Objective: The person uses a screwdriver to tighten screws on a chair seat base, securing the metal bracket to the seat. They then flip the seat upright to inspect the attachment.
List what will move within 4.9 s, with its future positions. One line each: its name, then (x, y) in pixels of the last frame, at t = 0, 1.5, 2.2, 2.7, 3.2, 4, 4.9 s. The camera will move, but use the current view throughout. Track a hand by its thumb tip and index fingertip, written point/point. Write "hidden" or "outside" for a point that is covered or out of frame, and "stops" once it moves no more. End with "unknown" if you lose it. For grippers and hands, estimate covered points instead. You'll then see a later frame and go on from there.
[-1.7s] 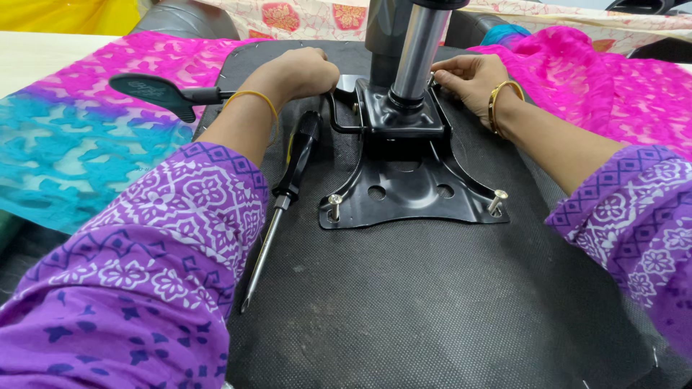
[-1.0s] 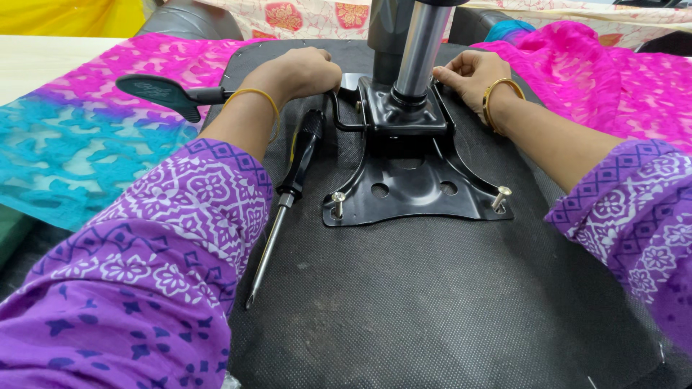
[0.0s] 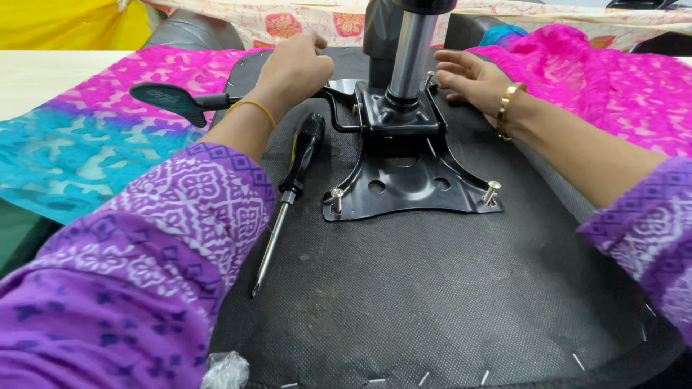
black-handled screwdriver: (289, 196) (289, 196) (289, 196) (289, 196) (281, 201) (361, 121) (338, 109)
silver screw: (337, 200) (337, 200) (337, 200) (337, 200) (337, 200) hidden (322, 214)
left hand: (320, 62)/(320, 42) (366, 264)/(301, 192) (370, 264)/(307, 198) (343, 252)/(304, 180) (293, 218)/(255, 225) (358, 158)/(353, 113) (322, 222)/(321, 195)
right hand: (439, 75)/(437, 55) (499, 210)/(494, 173) (486, 196)/(486, 186) (468, 192)/(496, 177) (510, 170)/(496, 176) (335, 127)/(339, 90) (317, 137)/(363, 43)

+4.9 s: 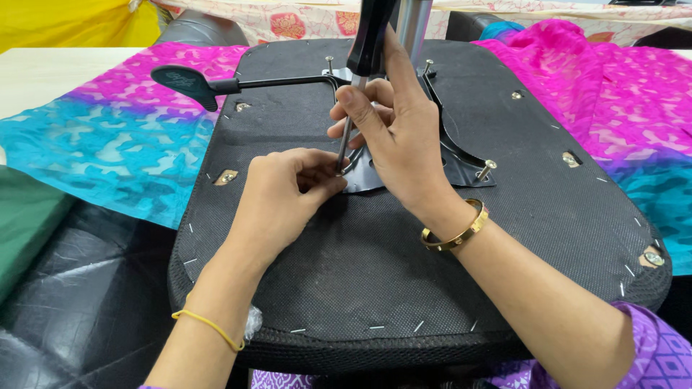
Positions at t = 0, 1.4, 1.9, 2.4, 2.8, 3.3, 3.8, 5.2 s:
black-handled screwdriver: (360, 76) (380, 82) (373, 84) (355, 81) (349, 81) (332, 93) (359, 95) (335, 92)
left hand: (340, 182)/(339, 160) (342, 178)/(342, 157) (343, 178)/(341, 160) (361, 143)/(346, 137) (351, 143)/(349, 125) (346, 144)/(336, 133) (348, 145)/(350, 120) (344, 150)/(341, 143)
right hand: (343, 97)/(383, 17) (357, 94)/(376, 49) (353, 95)/(369, 54) (332, 102)/(345, 97) (347, 98)/(342, 84) (321, 117)/(340, 97) (339, 108)/(333, 80) (324, 119)/(333, 100)

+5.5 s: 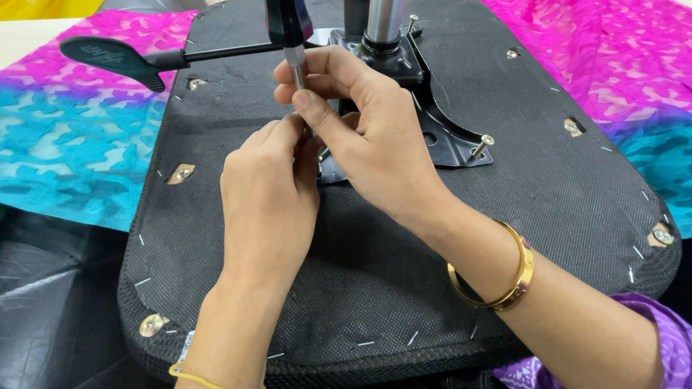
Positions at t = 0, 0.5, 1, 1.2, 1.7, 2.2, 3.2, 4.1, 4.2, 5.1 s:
black-handled screwdriver: (294, 53) (298, 60) (285, 65) (304, 71) (316, 62) (307, 54) (303, 59) stops
left hand: (311, 139)/(312, 125) (309, 143)/(312, 129) (317, 141)/(309, 139) (315, 146)/(318, 133) (314, 142)/(307, 128) (321, 137)/(304, 120) (310, 143)/(305, 122) (320, 149)/(303, 112) (312, 143)/(302, 113) (310, 141)/(307, 131)
right hand: (294, 94)/(280, 70) (290, 102)/(281, 70) (279, 114)/(294, 80) (292, 107)/(282, 70) (292, 97)/(292, 84) (294, 103)/(315, 79) (297, 97)/(286, 79) (302, 94)/(307, 88) (307, 97)/(309, 87) (292, 106)/(303, 70)

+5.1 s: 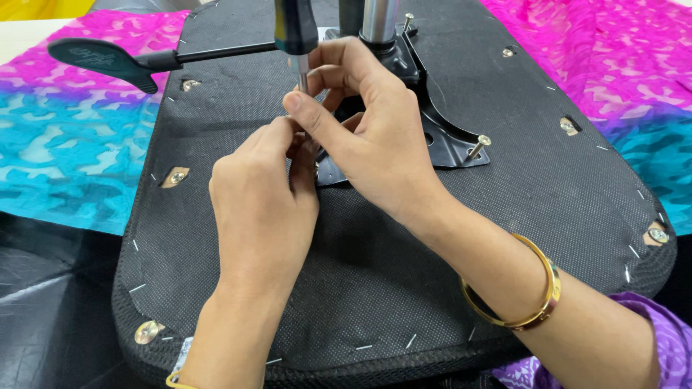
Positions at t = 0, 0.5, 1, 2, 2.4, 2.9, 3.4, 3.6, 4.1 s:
black-handled screwdriver: (299, 61) (311, 64) (287, 61) (297, 72) (276, 74) (273, 86) (298, 77) stops
left hand: (307, 139)/(304, 129) (318, 146)/(309, 134) (312, 144)/(305, 133) (307, 147)/(302, 142) (314, 146)/(305, 137) (305, 152)/(296, 142) (305, 145)/(303, 138) (311, 145)/(314, 130) (308, 144)/(306, 131)
right hand: (288, 103)/(299, 67) (282, 104)/(306, 94) (288, 104)/(278, 88) (282, 113)/(289, 90) (280, 109)/(280, 82) (280, 111)/(265, 84) (292, 112)/(273, 82) (302, 105)/(271, 70) (284, 108)/(288, 83)

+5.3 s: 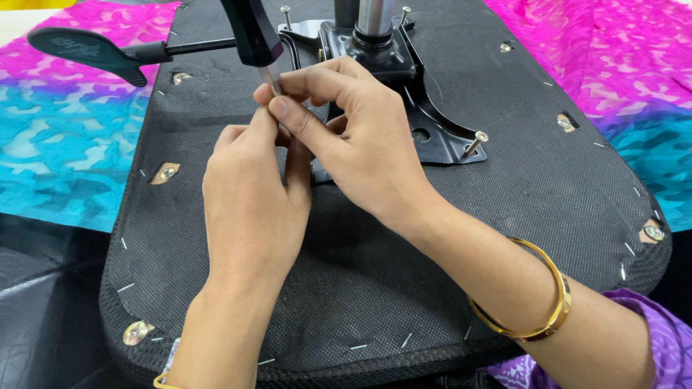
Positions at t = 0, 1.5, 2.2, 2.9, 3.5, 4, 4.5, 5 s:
black-handled screwdriver: (268, 70) (296, 84) (263, 90) (274, 82) (286, 89) (258, 70) (284, 83) (264, 89)
left hand: (302, 144)/(285, 125) (305, 155)/(299, 149) (297, 144)/(289, 145) (306, 143)/(295, 132) (308, 145)/(294, 135) (298, 136)/(289, 131) (306, 145)/(295, 143) (307, 149)/(296, 144)
right hand: (275, 109)/(267, 90) (270, 112)/(266, 106) (262, 127)/(267, 102) (267, 116)/(285, 94) (270, 126)/(294, 103) (275, 106)/(261, 82) (263, 118)/(284, 102) (265, 117)/(260, 96)

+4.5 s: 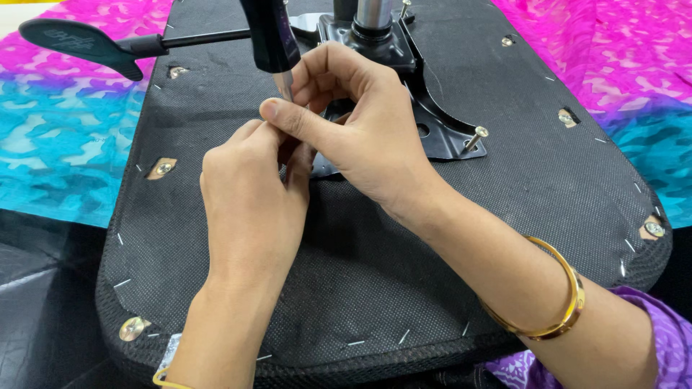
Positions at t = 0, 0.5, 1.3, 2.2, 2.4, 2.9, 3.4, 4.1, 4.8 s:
black-handled screwdriver: (282, 77) (262, 83) (275, 72) (266, 80) (279, 80) (297, 69) (271, 64) (291, 68) (286, 62)
left hand: (304, 140)/(293, 138) (306, 145)/(295, 139) (308, 142)/(300, 140) (310, 145)/(293, 133) (309, 135)/(297, 123) (310, 140)/(300, 127) (299, 134)/(298, 113) (306, 139)/(301, 121) (298, 133)/(299, 109)
right hand: (260, 112)/(283, 96) (263, 111)/(258, 90) (270, 107)/(275, 79) (269, 111)/(275, 78) (272, 113)/(292, 84) (279, 95)/(290, 53) (284, 93)/(277, 53) (279, 90)/(284, 62) (281, 81)/(277, 56)

